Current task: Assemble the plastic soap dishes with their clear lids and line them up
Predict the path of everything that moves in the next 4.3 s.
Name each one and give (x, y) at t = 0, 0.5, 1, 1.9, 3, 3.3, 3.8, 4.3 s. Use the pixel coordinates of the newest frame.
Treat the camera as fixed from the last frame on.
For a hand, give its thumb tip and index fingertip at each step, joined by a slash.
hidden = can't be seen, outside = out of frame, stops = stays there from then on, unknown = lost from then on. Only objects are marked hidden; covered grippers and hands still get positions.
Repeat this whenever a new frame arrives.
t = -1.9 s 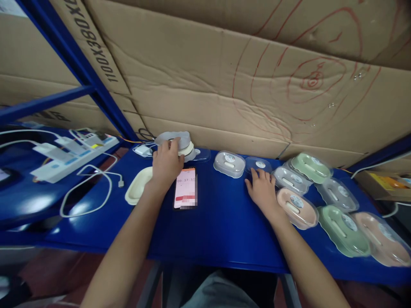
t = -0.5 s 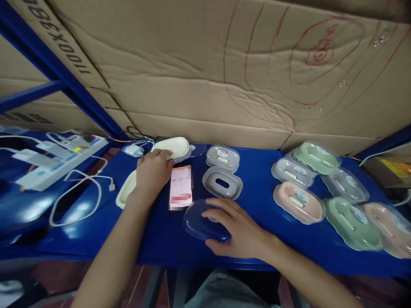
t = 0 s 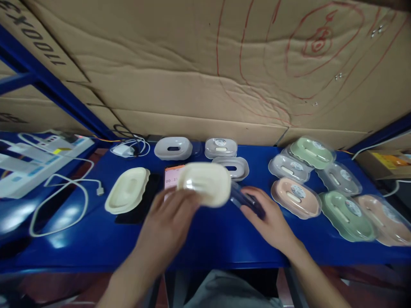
gray slotted soap dish insert: (232, 168) (232, 168) (232, 168) (235, 210) (224, 224) (225, 226) (221, 222) (220, 222)
cream soap dish base: (204, 184) (230, 225) (232, 225) (216, 231) (225, 225) (225, 226) (221, 222) hidden
clear lid with sticker: (245, 200) (240, 218) (250, 198) (252, 196) (252, 196) (252, 196) (249, 197) (222, 220)
left hand: (192, 205)/(202, 200) (223, 239)/(221, 218) (224, 242)/(226, 233) (205, 244)/(204, 236) (210, 242)/(216, 234) (209, 243)/(216, 235) (209, 241)/(212, 227) (213, 241)/(205, 210)
right hand: (242, 207)/(240, 193) (245, 240)/(238, 220) (253, 219)/(248, 202) (250, 193)/(246, 202) (236, 251)/(225, 235) (244, 238)/(238, 216) (254, 216)/(252, 198) (238, 243)/(226, 230)

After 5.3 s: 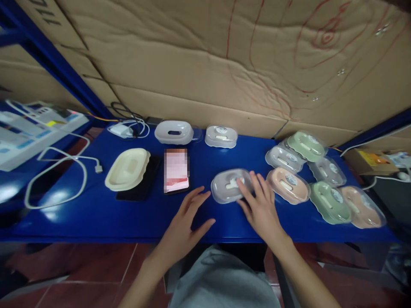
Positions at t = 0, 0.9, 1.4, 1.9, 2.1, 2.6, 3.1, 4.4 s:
gray slotted soap dish insert: (230, 187) (258, 146) stops
clear lid with sticker: (232, 184) (258, 144) stops
gray slotted soap dish insert: (221, 138) (223, 139) (228, 160) (231, 167) (238, 158) (244, 159) (243, 161) (225, 169)
clear lid with sticker: (222, 134) (223, 135) (230, 156) (219, 142) stops
cream soap dish base: hidden hidden hidden (239, 174) (239, 174) (234, 173) (228, 174) (232, 171)
left hand: (209, 218)/(209, 194) (215, 150)/(222, 136) (219, 157)/(223, 152) (209, 151)/(217, 145) (211, 151)/(218, 150) (221, 165)/(216, 171) (218, 175)/(221, 163) (215, 183)/(226, 157)
right hand: (243, 199)/(238, 180) (233, 174)/(230, 163) (236, 172)/(237, 153) (229, 177)/(230, 169) (241, 166)/(239, 162) (242, 166)/(242, 160) (240, 169)/(238, 162) (227, 183)/(217, 176)

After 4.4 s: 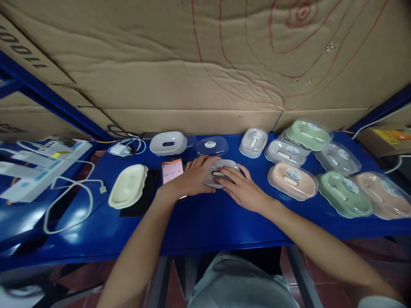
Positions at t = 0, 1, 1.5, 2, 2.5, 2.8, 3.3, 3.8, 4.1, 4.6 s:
gray slotted soap dish insert: (222, 173) (217, 181) (217, 183) (224, 172) (226, 170) (227, 170) (221, 164) (220, 149) stops
clear lid with sticker: (211, 146) (207, 156) (206, 152) (223, 167) (225, 167) (226, 167) (221, 160) (220, 146) stops
cream soap dish base: (219, 177) (214, 182) (213, 185) hidden hidden hidden hidden hidden hidden hidden
gray slotted soap dish insert: (168, 144) (168, 144) (168, 144) (168, 144) (168, 144) (168, 144) (168, 144) (175, 144) (179, 144) (184, 140)
left hand: (214, 188)/(221, 160) (208, 163)/(208, 151) (208, 166)/(207, 147) (222, 184)/(227, 160) (226, 184)/(229, 159) (225, 184)/(229, 159) (204, 155)/(210, 144) (187, 151)/(194, 144) (190, 157)/(191, 145) (189, 145)/(190, 140)
right hand: (225, 187)/(213, 181) (223, 194)/(216, 175) (224, 196)/(221, 163) (228, 182)/(228, 156) (229, 181)/(229, 155) (229, 181)/(228, 157) (227, 183)/(218, 174) (227, 181)/(224, 169) stops

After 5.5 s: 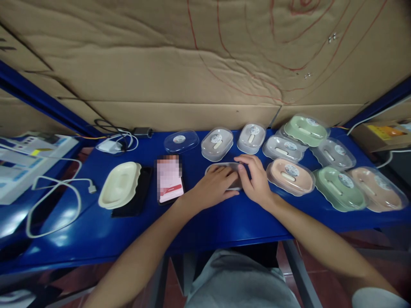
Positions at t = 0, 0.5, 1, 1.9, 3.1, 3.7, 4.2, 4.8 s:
gray slotted soap dish insert: (224, 175) (223, 178) (223, 179) (217, 177) stops
clear lid with sticker: (181, 141) (182, 140) (181, 141) (183, 142) (183, 142) (184, 139) (210, 169) (214, 170)
cream soap dish base: (119, 185) (119, 185) (119, 185) (125, 178) (216, 177) (215, 176) hidden hidden
left hand: (236, 193)/(241, 178) (193, 147)/(196, 144) (190, 153)/(189, 142) (134, 181)/(131, 183) (211, 192)/(209, 170) (187, 147)/(187, 136) (210, 179)/(211, 171) (214, 187)/(216, 179)
right hand: (241, 166)/(233, 161) (233, 168)/(228, 169) (230, 172)/(227, 174) (221, 191)/(215, 183) (221, 191)/(214, 185) (224, 189)/(212, 176) (220, 190)/(222, 158) (223, 185)/(216, 170)

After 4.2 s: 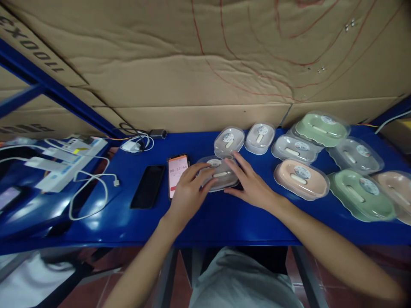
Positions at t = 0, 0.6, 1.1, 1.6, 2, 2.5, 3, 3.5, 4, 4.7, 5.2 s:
gray slotted soap dish insert: (260, 139) (260, 139) (260, 139) (260, 139) (260, 139) (260, 139) (260, 139) (260, 139) (260, 139) (253, 148) (257, 146)
clear lid with sticker: (260, 137) (260, 137) (260, 137) (260, 137) (260, 137) (260, 137) (260, 137) (260, 137) (260, 137) (257, 144) (274, 134)
gray slotted soap dish insert: (229, 143) (229, 143) (229, 143) (229, 143) (228, 144) (226, 151) (227, 151) (226, 150) stops
gray slotted soap dish insert: (217, 175) (220, 175) (208, 161) (199, 142) (195, 146) (196, 145) (194, 144) (199, 140) (203, 146) (200, 141) (198, 141)
clear lid with sticker: (215, 169) (219, 171) (208, 158) (198, 137) (189, 143) (184, 143) (176, 144) stops
cream soap dish base: hidden hidden hidden hidden hidden hidden hidden (206, 148) (211, 153) (204, 169) (204, 169)
left hand: (214, 178)/(216, 171) (219, 186)/(221, 179) (196, 166)/(204, 160) (209, 158)/(205, 145) (199, 153)/(198, 148) (192, 147)/(194, 143) (203, 158)/(202, 147) (200, 148)/(203, 142) (203, 150)/(205, 147) (202, 153)/(208, 147) (202, 151)/(206, 151)
right hand: (226, 189)/(226, 159) (229, 185)/(221, 170) (230, 179)/(225, 162) (232, 179)/(225, 167) (226, 156)/(226, 138) (238, 153)/(228, 148) (220, 166)/(223, 157) (226, 159)/(224, 156) (230, 155)/(225, 150) (258, 140)/(255, 131) (247, 157)/(246, 147)

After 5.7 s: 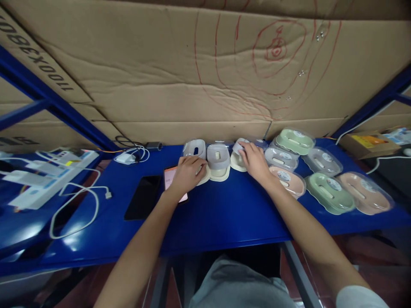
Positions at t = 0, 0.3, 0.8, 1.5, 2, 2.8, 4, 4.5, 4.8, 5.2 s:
gray slotted soap dish insert: (241, 151) (233, 151) stops
cream soap dish base: (202, 175) (198, 174) (190, 174) stops
pink slotted soap dish insert: (289, 182) (275, 179) (247, 199) (221, 161) (200, 150) (201, 150) stops
clear lid with sticker: (288, 180) (277, 176) (255, 176) (258, 180) stops
cream soap dish base: hidden hidden (254, 213) (240, 199) (239, 169) (235, 145) stops
gray slotted soap dish insert: (281, 159) (281, 159) (281, 159) (281, 159) (281, 159) (281, 159) (264, 157) (250, 156) (263, 160) (263, 160)
cream soap dish base: hidden hidden hidden hidden hidden hidden (257, 165) (257, 173) stops
green soap dish with clear lid: (330, 192) (330, 192) (330, 192) (330, 192) (330, 192) (330, 192) (330, 192) (330, 192) (330, 192) (317, 197)
left hand: (204, 166)/(208, 167) (208, 168)/(211, 170) (249, 215)/(252, 204) (224, 174)/(231, 169) (205, 164)/(210, 154) (210, 166)/(212, 157) (210, 167)/(214, 160) (209, 166)/(212, 158) (208, 165)/(211, 157) (234, 187)/(241, 183)
right hand: (241, 151)/(236, 144) (268, 179)/(268, 164) (254, 185)/(250, 172) (250, 212)/(252, 192) (249, 187)/(245, 181) (283, 154)/(280, 148) (269, 156)/(269, 156) (261, 161)/(255, 157) (288, 162)/(278, 152) (314, 204)/(321, 186)

